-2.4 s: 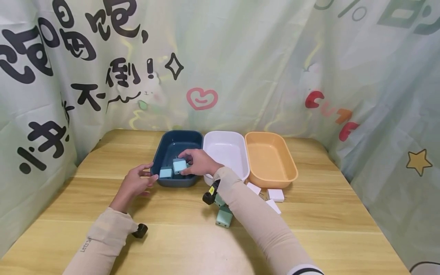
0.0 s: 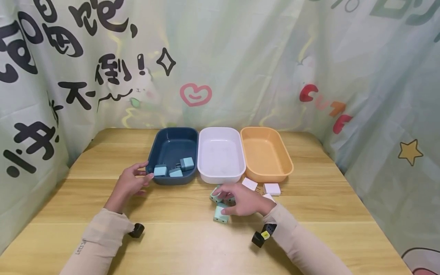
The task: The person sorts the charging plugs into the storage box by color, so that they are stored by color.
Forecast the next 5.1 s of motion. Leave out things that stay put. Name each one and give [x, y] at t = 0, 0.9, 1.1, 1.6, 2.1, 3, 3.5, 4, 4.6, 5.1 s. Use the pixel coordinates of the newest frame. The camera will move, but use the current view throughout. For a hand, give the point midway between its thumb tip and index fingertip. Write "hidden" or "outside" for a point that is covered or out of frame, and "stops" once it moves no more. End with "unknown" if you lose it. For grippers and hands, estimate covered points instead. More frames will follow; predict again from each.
mint green charging plug: [221, 215] [221, 215] [220, 214] [220, 215] [221, 214] [221, 204] [219, 196] [219, 185] [219, 177] [219, 171]
right hand: [220, 205] [223, 217] [222, 218] [222, 217] [222, 217] [224, 205] [222, 197] [222, 189] [222, 180] [222, 174]

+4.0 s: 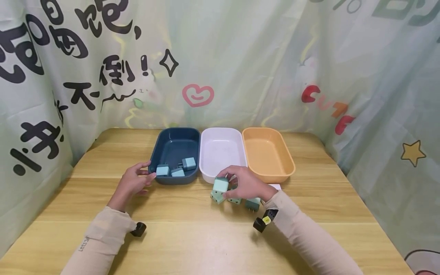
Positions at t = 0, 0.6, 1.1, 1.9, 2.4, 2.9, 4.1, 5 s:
mint green charging plug: [221, 185] [221, 177] [221, 171] [221, 163] [223, 158] [225, 156] [229, 166] [229, 166]
right hand: [224, 189] [224, 180] [224, 174] [225, 165] [226, 160] [228, 157] [231, 153] [239, 173]

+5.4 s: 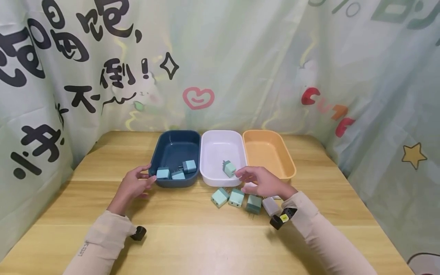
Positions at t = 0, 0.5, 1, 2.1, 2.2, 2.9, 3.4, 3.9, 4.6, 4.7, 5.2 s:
mint green charging plug: [254, 204] [254, 204] [254, 204] [253, 201] [252, 200] [248, 191] [242, 186] [237, 179] [232, 168] [230, 168] [226, 164]
right hand: [243, 185] [252, 197] [256, 206] [255, 204] [255, 203] [249, 193] [244, 189] [240, 181] [233, 171] [232, 171] [229, 166]

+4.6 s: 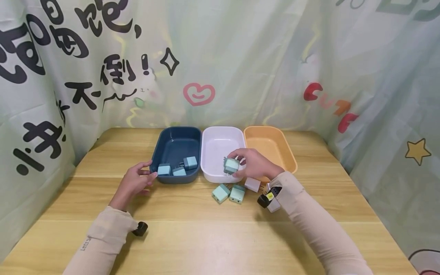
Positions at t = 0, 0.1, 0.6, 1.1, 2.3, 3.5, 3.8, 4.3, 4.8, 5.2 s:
mint green charging plug: [232, 165] [231, 164] [227, 160] [224, 157] [220, 155] [212, 166] stops
right hand: [234, 168] [233, 167] [229, 163] [227, 158] [222, 156] [222, 153] [226, 156] [232, 165] [242, 176] [245, 189]

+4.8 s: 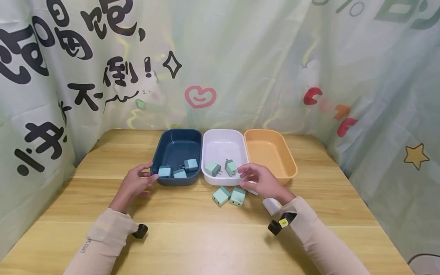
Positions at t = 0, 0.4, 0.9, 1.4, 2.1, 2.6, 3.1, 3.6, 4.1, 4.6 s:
mint green charging plug: [238, 197] [238, 197] [238, 196] [239, 196] [239, 187] [234, 174] [227, 160] [223, 153] [223, 147] [222, 146]
right hand: [243, 179] [246, 192] [242, 199] [242, 200] [244, 189] [239, 174] [231, 161] [228, 153] [227, 148] [227, 147]

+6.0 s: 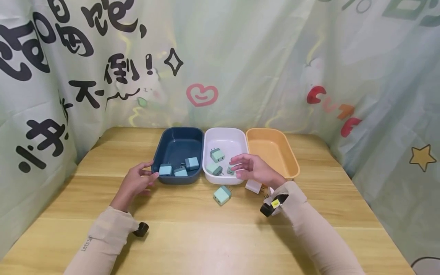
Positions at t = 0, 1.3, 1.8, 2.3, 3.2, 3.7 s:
right hand: [237, 170] [231, 198] [227, 198] [228, 201] [230, 200] [230, 193]

